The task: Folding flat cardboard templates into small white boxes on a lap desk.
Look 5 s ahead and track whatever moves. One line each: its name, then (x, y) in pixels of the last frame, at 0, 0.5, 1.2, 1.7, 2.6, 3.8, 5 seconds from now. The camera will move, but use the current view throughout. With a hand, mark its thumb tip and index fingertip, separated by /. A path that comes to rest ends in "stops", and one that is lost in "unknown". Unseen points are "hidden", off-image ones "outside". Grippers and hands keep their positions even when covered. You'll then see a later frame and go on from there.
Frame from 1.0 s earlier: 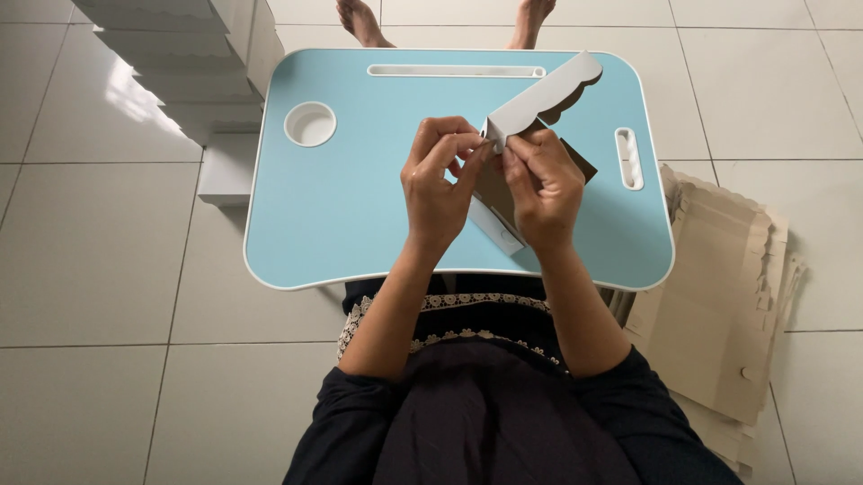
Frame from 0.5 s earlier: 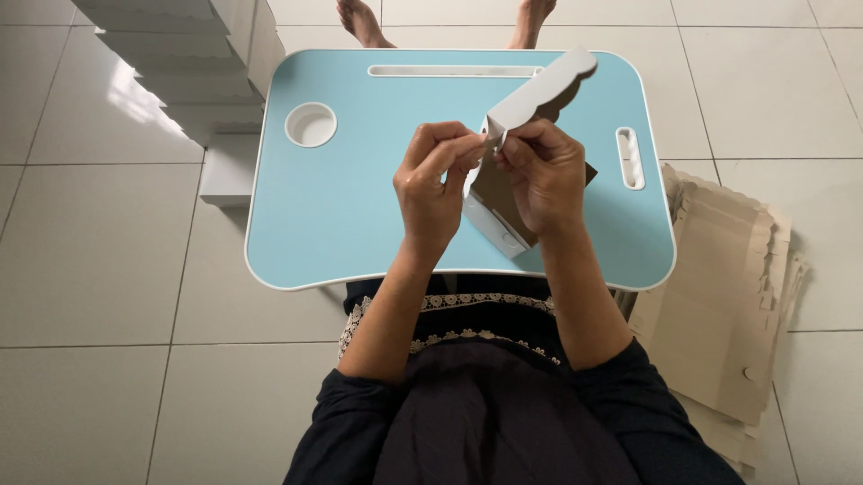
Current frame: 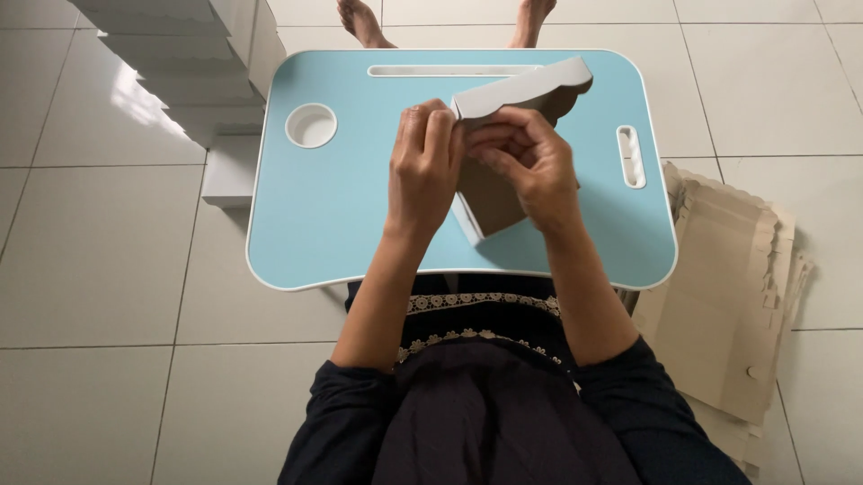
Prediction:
white cardboard box with scalloped lid: (510, 148) (477, 142) (469, 140) (467, 142) (469, 140) (473, 123) (503, 108)
left hand: (460, 114)/(453, 126) (415, 94)/(411, 84) (412, 118)/(423, 92) (375, 146)/(397, 87) (479, 182)/(448, 132) (498, 152)/(468, 106) (495, 130)/(485, 91)
right hand: (482, 153)/(490, 117) (519, 140)/(529, 129) (520, 106)/(505, 90) (538, 127)/(531, 88) (536, 187)/(532, 171) (517, 179)/(518, 141) (536, 107)/(541, 82)

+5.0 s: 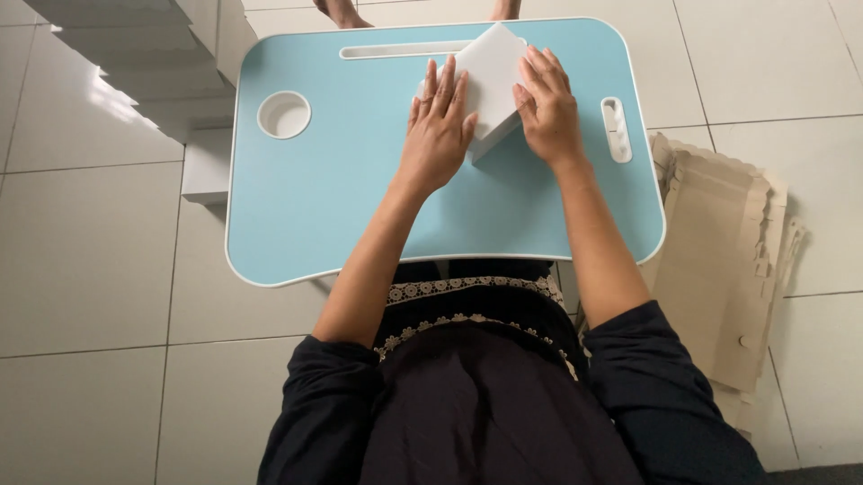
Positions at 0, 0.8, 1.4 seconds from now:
white cardboard box with scalloped lid: (481, 89) (232, 137) (216, 168)
left hand: (475, 113)/(462, 72) (196, 151)/(139, 136) (194, 192)/(174, 203)
right hand: (515, 86)/(519, 59) (302, 139)/(279, 104) (302, 173)/(281, 151)

